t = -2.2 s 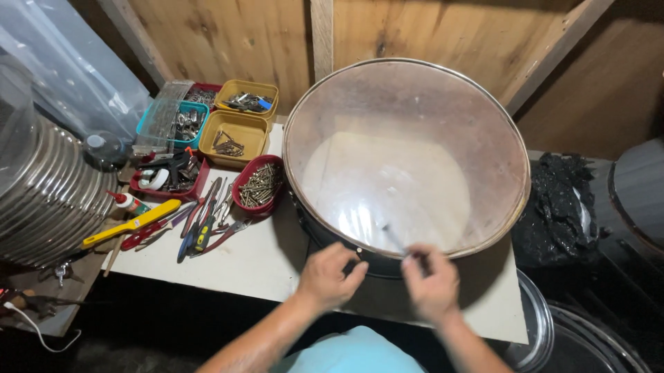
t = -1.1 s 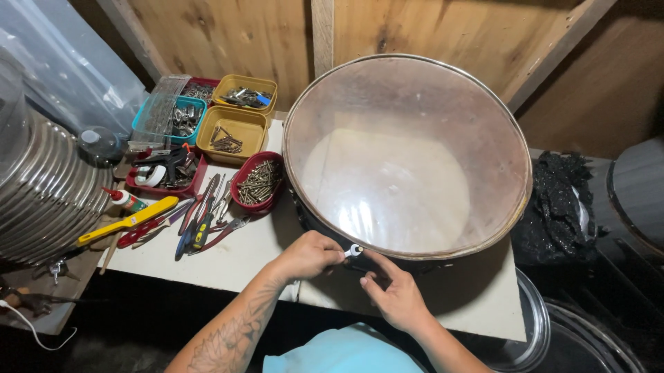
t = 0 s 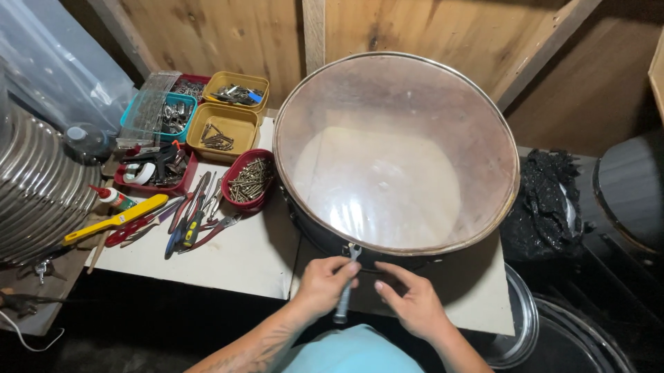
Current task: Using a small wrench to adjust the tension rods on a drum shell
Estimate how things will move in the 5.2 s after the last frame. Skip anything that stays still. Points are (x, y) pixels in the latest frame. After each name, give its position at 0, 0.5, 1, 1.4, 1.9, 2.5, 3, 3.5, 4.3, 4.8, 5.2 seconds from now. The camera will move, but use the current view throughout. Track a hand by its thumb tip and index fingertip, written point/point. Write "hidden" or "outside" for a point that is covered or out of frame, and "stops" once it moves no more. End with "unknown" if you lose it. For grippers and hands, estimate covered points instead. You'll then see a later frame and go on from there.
small silver wrench: (347, 285) (326, 278) (363, 281) (348, 285) (326, 278) (347, 280) (331, 277) (298, 208) (295, 186) (297, 207) (324, 225)
drum with clear head: (396, 162) (396, 162) (396, 162) (396, 162) (396, 162) (397, 161) (406, 167) (444, 184) stops
left hand: (356, 264)/(360, 270) (340, 257)/(344, 265) (365, 258)/(366, 267) (356, 261)/(359, 272) (345, 255)/(347, 267) (353, 254)/(359, 266) (341, 249)/(345, 261) (320, 198)/(318, 196) (315, 186)/(319, 185) (316, 192)/(320, 191) (325, 201)/(328, 204)
right hand: (377, 285)/(375, 264) (353, 283)/(353, 247) (365, 280)/(363, 254) (366, 275)/(364, 252) (358, 278)/(355, 247) (446, 264)/(463, 244) (431, 278)/(449, 260) (373, 275)/(407, 278) (329, 239)/(339, 202) stops

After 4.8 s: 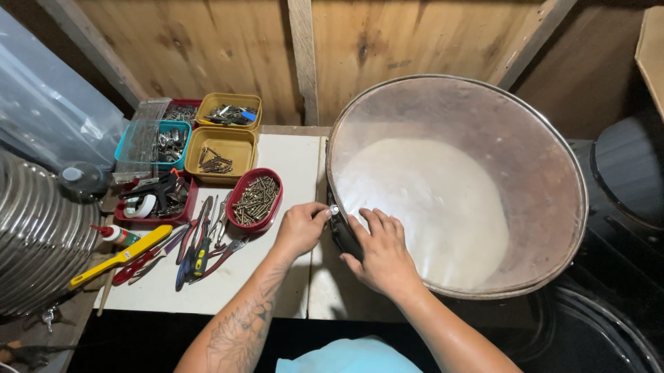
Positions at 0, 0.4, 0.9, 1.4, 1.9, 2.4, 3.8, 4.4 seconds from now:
small silver wrench: (308, 227) (337, 243) (307, 224) (313, 232) (307, 228) (304, 215) (311, 229) (305, 222)
left hand: (326, 210)/(329, 209) (335, 218)/(339, 221) (327, 207)/(328, 206) (332, 214)/(332, 214) (323, 210)/(326, 208) stops

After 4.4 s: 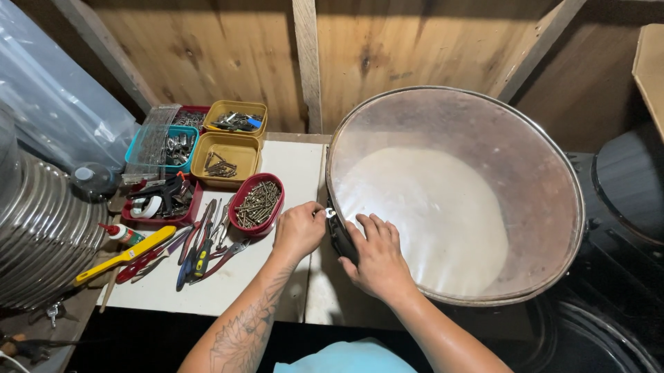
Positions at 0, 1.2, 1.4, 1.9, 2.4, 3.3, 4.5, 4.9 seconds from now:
small silver wrench: (303, 227) (328, 247) (330, 250) (302, 227) (304, 229) (304, 228) (303, 218) (328, 246)
left hand: (322, 213)/(323, 213) (329, 222)/(329, 222) (331, 224)/(329, 224) (321, 214)/(324, 211) (324, 215)/(326, 212) (323, 213)/(325, 212) (323, 210)/(325, 212) (335, 223)/(334, 226)

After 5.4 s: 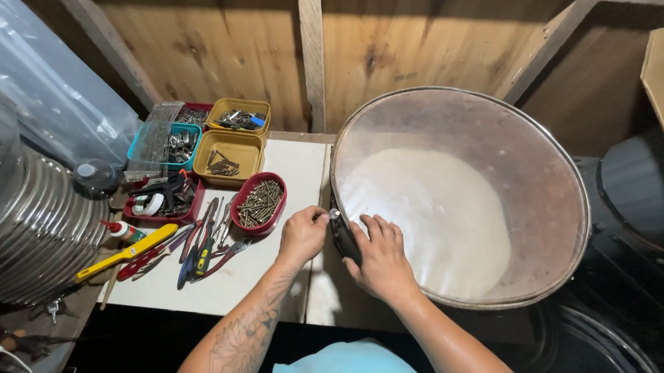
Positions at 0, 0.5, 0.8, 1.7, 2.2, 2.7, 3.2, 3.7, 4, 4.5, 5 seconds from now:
small silver wrench: (308, 231) (310, 231) (332, 249) (306, 218) (313, 237) (305, 212) (343, 249) (304, 221) (304, 215) (344, 252) (304, 222)
left hand: (325, 216)/(328, 215) (330, 219)/(330, 219) (339, 229)/(337, 229) (327, 212)/(329, 210) (332, 223)/(330, 220) (328, 208)/(330, 207) (341, 224)/(338, 227) (324, 210)/(328, 208) (325, 209)/(327, 208) (345, 227)/(346, 228) (326, 210)/(327, 209)

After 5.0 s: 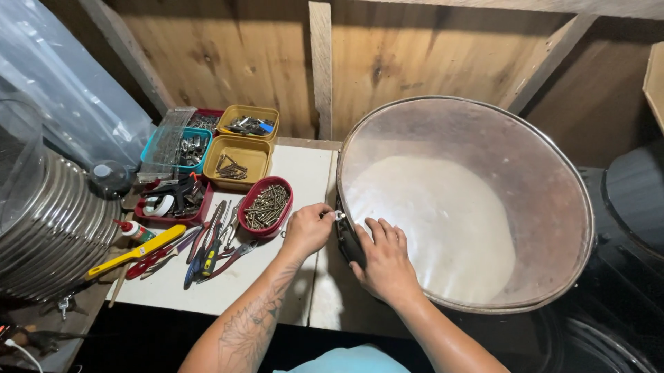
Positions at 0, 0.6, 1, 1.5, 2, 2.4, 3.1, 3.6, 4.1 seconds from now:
small silver wrench: (311, 225) (330, 247) (344, 253) (313, 226) (311, 225) (313, 218) (316, 200) (326, 196) (313, 226)
left hand: (333, 214)/(334, 213) (340, 222)/(342, 226) (344, 229)/(344, 233) (336, 214)/(336, 215) (333, 214)/(334, 215) (337, 210)/(338, 211) (344, 209)/(341, 209) (347, 209)/(345, 204) (339, 215)/(335, 216)

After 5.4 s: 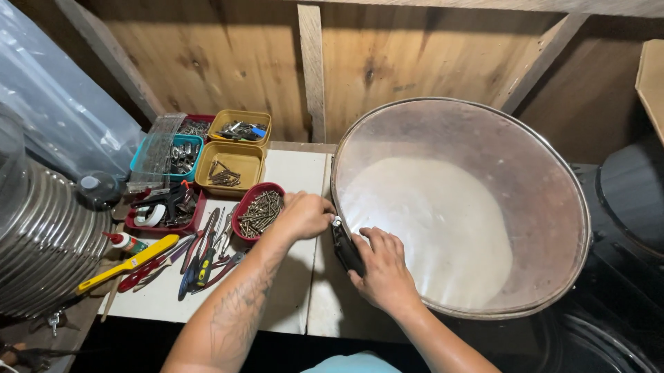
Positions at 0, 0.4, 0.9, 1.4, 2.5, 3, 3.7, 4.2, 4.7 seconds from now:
small silver wrench: (309, 209) (307, 221) (339, 266) (310, 210) (345, 259) (307, 231) (329, 257) (307, 226) (314, 244)
left hand: (335, 215)/(335, 215) (334, 224)/(331, 223) (345, 236)/(343, 233) (333, 215)/(335, 214) (337, 231)/(340, 234) (329, 226)/(331, 220) (335, 237)/(339, 237) (327, 219)/(332, 219) (331, 226)/(335, 230)

